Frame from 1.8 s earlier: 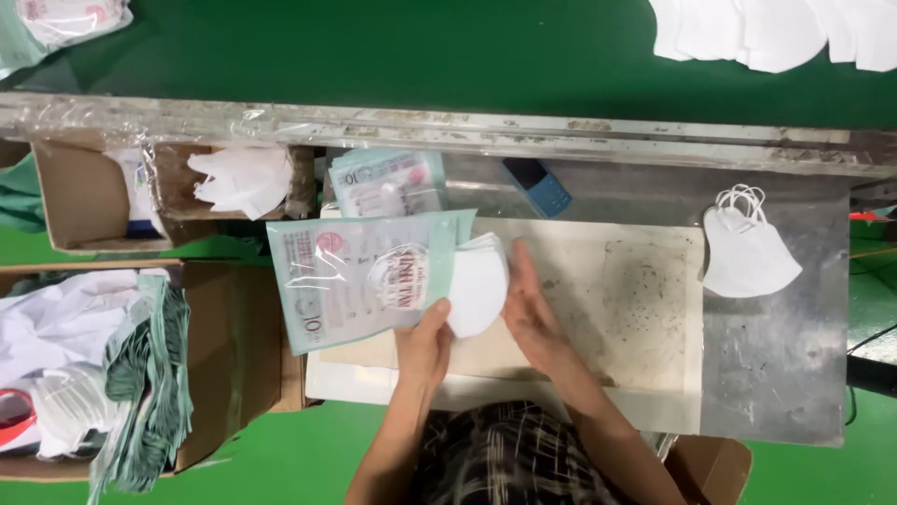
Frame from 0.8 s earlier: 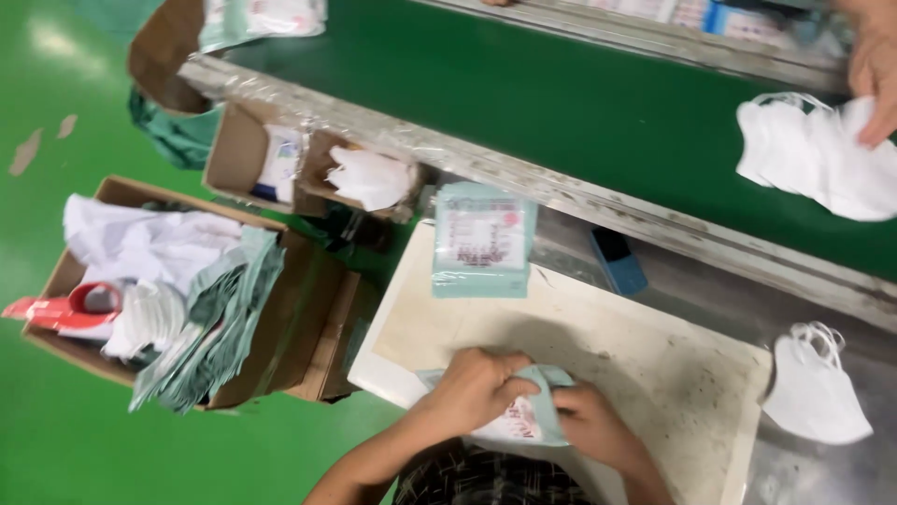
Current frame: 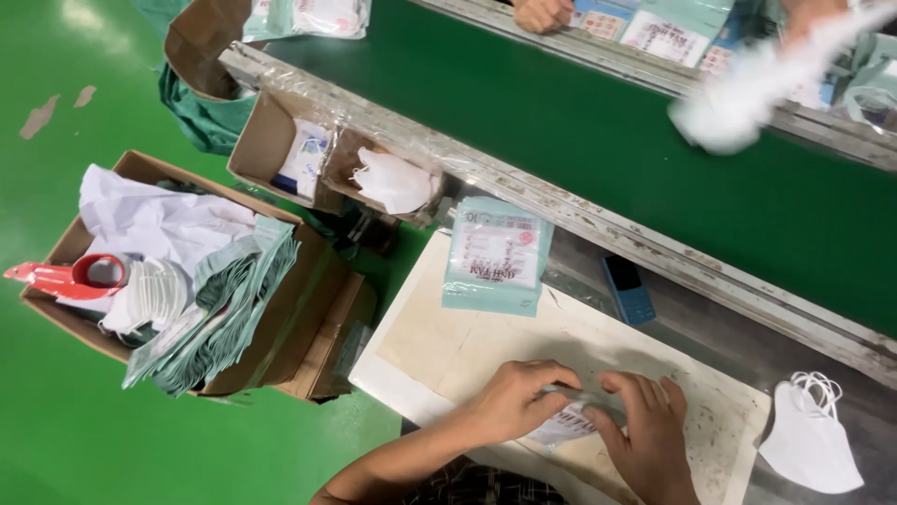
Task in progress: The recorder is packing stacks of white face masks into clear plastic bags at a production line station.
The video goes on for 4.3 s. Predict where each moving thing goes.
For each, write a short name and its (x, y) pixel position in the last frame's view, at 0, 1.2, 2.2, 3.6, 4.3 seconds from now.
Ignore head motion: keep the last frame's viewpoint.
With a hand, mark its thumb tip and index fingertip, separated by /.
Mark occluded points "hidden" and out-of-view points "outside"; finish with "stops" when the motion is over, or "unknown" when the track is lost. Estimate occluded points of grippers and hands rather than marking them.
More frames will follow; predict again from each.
clear plastic bag with green trim: (566, 418) (389, 42) stops
stack of white face masks: hidden outside outside outside (884, 264)
left hand: (572, 399)/(580, 379) outside (692, 499)/(692, 493) (727, 278)/(718, 259) (849, 252)/(871, 216)
right hand: (593, 407)/(604, 381) (634, 370)/(640, 364) (627, 374)/(638, 368) (757, 399)/(768, 381) (887, 317)/outside

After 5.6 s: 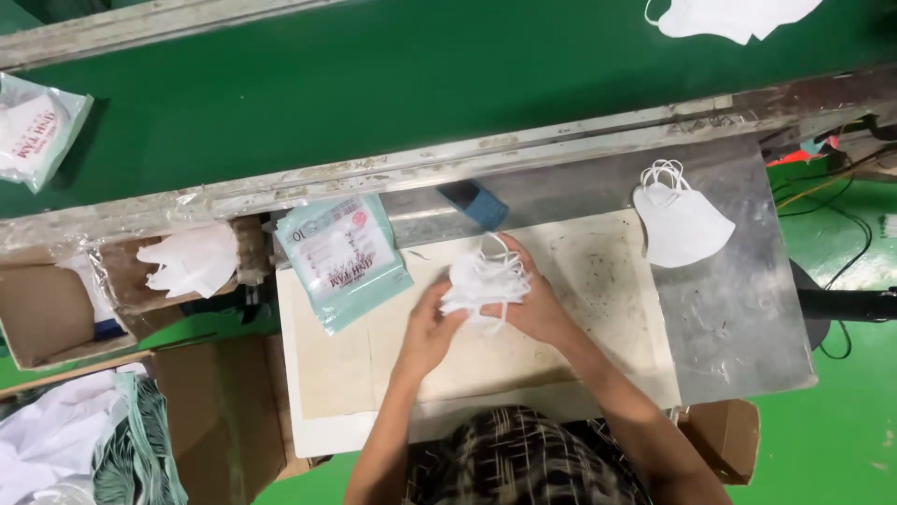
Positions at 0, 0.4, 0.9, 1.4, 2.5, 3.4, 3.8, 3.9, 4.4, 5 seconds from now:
stack of white face masks: (485, 282) (463, 365) (463, 307) (439, 314) (430, 334) (424, 308) (419, 340) (423, 365) hidden hidden
clear plastic bag with green trim: (343, 258) (343, 258) (343, 258) (343, 258) (373, 284) (360, 329) (392, 364) (397, 389) (419, 384) (406, 373)
left hand: (467, 313)/(457, 283) (434, 361)/(425, 340) (441, 346)/(433, 332) (434, 318)/(424, 295) (413, 335)/(412, 326) (439, 326)/(429, 305) (417, 379)/(407, 353) (410, 366)/(403, 342) (419, 372)/(417, 349) (389, 345)/(389, 335)
right hand: (479, 312)/(498, 237) (547, 263)/(530, 234) (475, 309)/(463, 284) (460, 302)/(459, 301) (439, 300)/(437, 284) (459, 315)/(451, 293) (463, 338)/(449, 322) (460, 363)/(436, 335) (468, 364)/(444, 358) (478, 325)/(472, 306)

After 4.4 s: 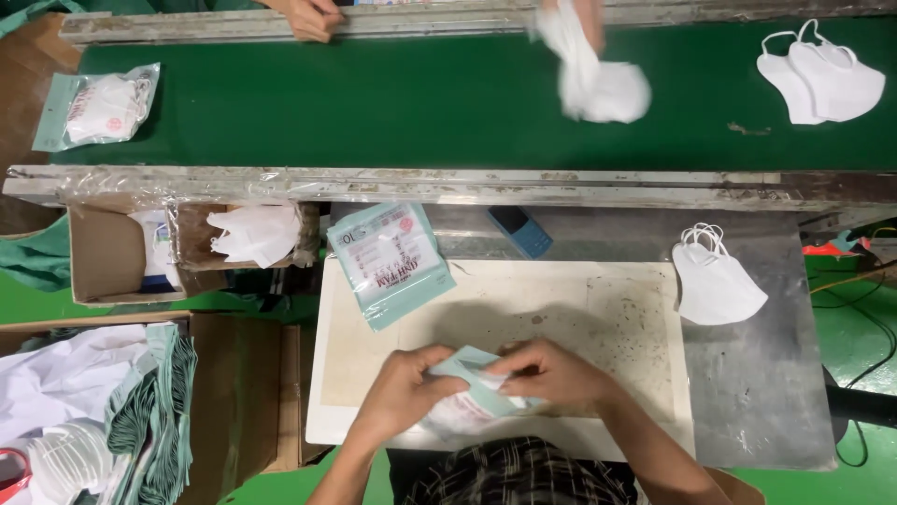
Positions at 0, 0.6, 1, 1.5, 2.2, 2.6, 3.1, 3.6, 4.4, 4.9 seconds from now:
clear plastic bag with green trim: (469, 393) (473, 368) (486, 363) (512, 363) (181, 90) stops
stack of white face masks: (823, 80) (823, 80) (823, 80) (823, 80) (823, 80) (823, 80) (823, 80) (823, 80) (751, 84) (795, 184)
left hand: (462, 385)/(463, 364) (440, 352)/(441, 344) (451, 361)/(449, 344) (473, 358)/(479, 342) (527, 314)/(528, 294) (622, 392)/(610, 383) (616, 394)/(611, 393) (616, 393)/(612, 391) (608, 92)/(543, 72) (573, 251)/(596, 198)
right hand: (502, 392)/(480, 381) (521, 354)/(518, 336) (513, 348)/(515, 344) (518, 340)/(522, 334) (536, 291)/(533, 280) (549, 329)/(563, 337) (538, 320)/(544, 306) (541, 328)/(548, 308) (782, 138)/(788, 120) (646, 259)/(704, 176)

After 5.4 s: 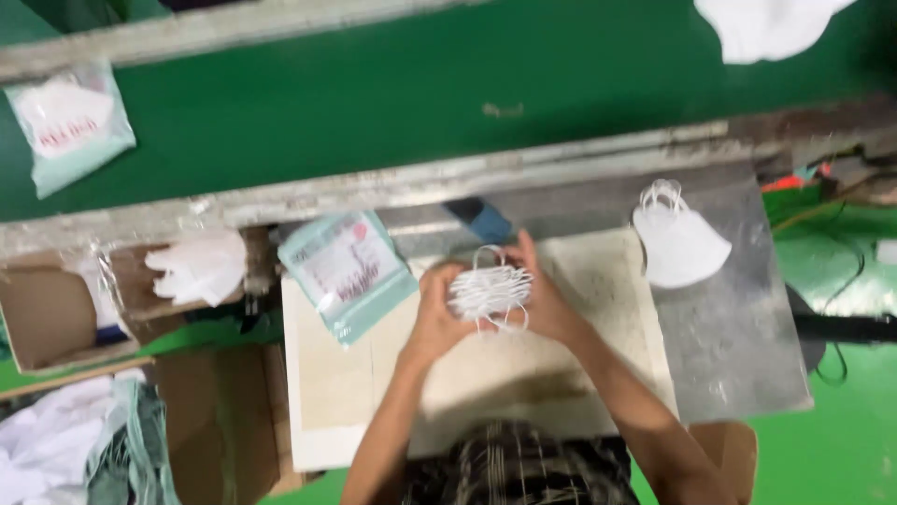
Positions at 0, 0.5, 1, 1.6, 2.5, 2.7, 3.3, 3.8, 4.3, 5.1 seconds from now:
stack of white face masks: (489, 290) (470, 367) (481, 432) (435, 350) (409, 342) (407, 345) (420, 361) (453, 377) (416, 333) hidden
clear plastic bag with green trim: (348, 274) (348, 274) (348, 274) (348, 274) (334, 278) (333, 278) (388, 298) (410, 322) (336, 335) (451, 390)
left hand: (491, 327)/(465, 271) (453, 367)/(444, 342) (455, 418)/(452, 387) (444, 349)/(424, 314) (351, 330)/(353, 319) (356, 329)/(356, 323) (414, 362)/(419, 358) (379, 360)/(377, 347) (407, 353)/(392, 331) (443, 392)/(446, 380)
right hand: (492, 316)/(525, 232) (553, 289)/(533, 251) (506, 308)/(479, 287) (448, 352)/(449, 294) (438, 318)/(430, 308) (437, 319)/(429, 309) (451, 327)/(450, 314) (468, 340)/(461, 330) (499, 281)/(494, 262) (475, 386)/(473, 390)

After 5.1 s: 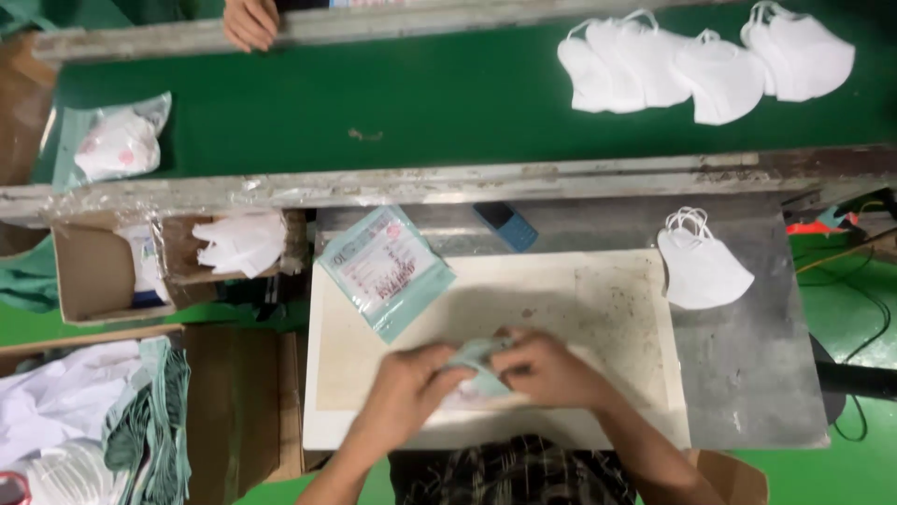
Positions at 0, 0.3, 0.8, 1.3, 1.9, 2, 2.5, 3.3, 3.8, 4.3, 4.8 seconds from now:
clear plastic bag with green trim: (476, 373) (467, 355) (489, 356) (518, 362) (184, 106) stops
stack of white face masks: (802, 55) (802, 55) (802, 55) (802, 55) (802, 55) (802, 55) (802, 55) (802, 55) (802, 55) (632, 72) (555, 208)
left hand: (468, 375)/(471, 365) (433, 351)/(436, 340) (460, 358)/(458, 341) (476, 342)/(485, 332) (392, 261)/(408, 261) (485, 293)/(494, 297) (606, 388)/(604, 381) (613, 385)/(611, 378) (603, 370)/(603, 355) (601, 59)/(541, 48) (522, 229)/(528, 191)
right hand: (497, 377)/(494, 380) (509, 339)/(511, 332) (505, 344)/(510, 340) (513, 339)/(516, 339) (547, 278)/(545, 274) (539, 280)/(538, 275) (544, 283)/(548, 280) (546, 288)/(546, 283) (557, 287)/(561, 280) (725, 106)/(734, 82) (632, 217)/(715, 140)

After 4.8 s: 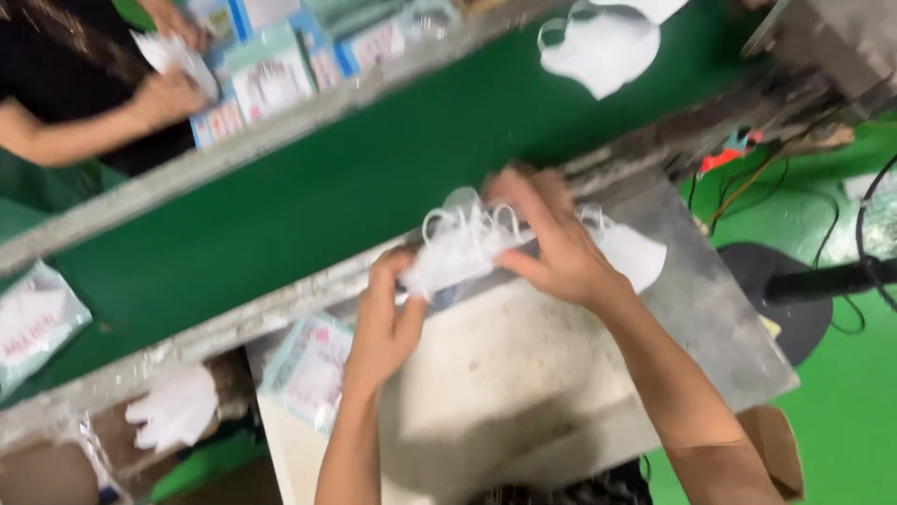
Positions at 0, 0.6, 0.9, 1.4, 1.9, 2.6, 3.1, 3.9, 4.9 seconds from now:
stack of white face masks: (460, 252) (446, 367) (447, 360) (445, 364) (457, 373) (394, 503) (397, 433) (430, 398) (416, 411)
left hand: (420, 294)/(410, 259) (464, 402)/(413, 353) (469, 381)/(439, 350) (448, 378)/(425, 354) (472, 411)/(428, 360) (426, 444)/(413, 404) (395, 451)/(377, 405) (443, 411)/(399, 386) (358, 413)/(353, 415)
right hand: (503, 248)/(519, 170) (466, 383)/(461, 300) (474, 387)/(459, 301) (485, 347)/(481, 343) (468, 412)/(455, 329) (519, 315)/(494, 284) (500, 331)/(474, 309) (442, 421)/(438, 322) (412, 386)/(407, 375)

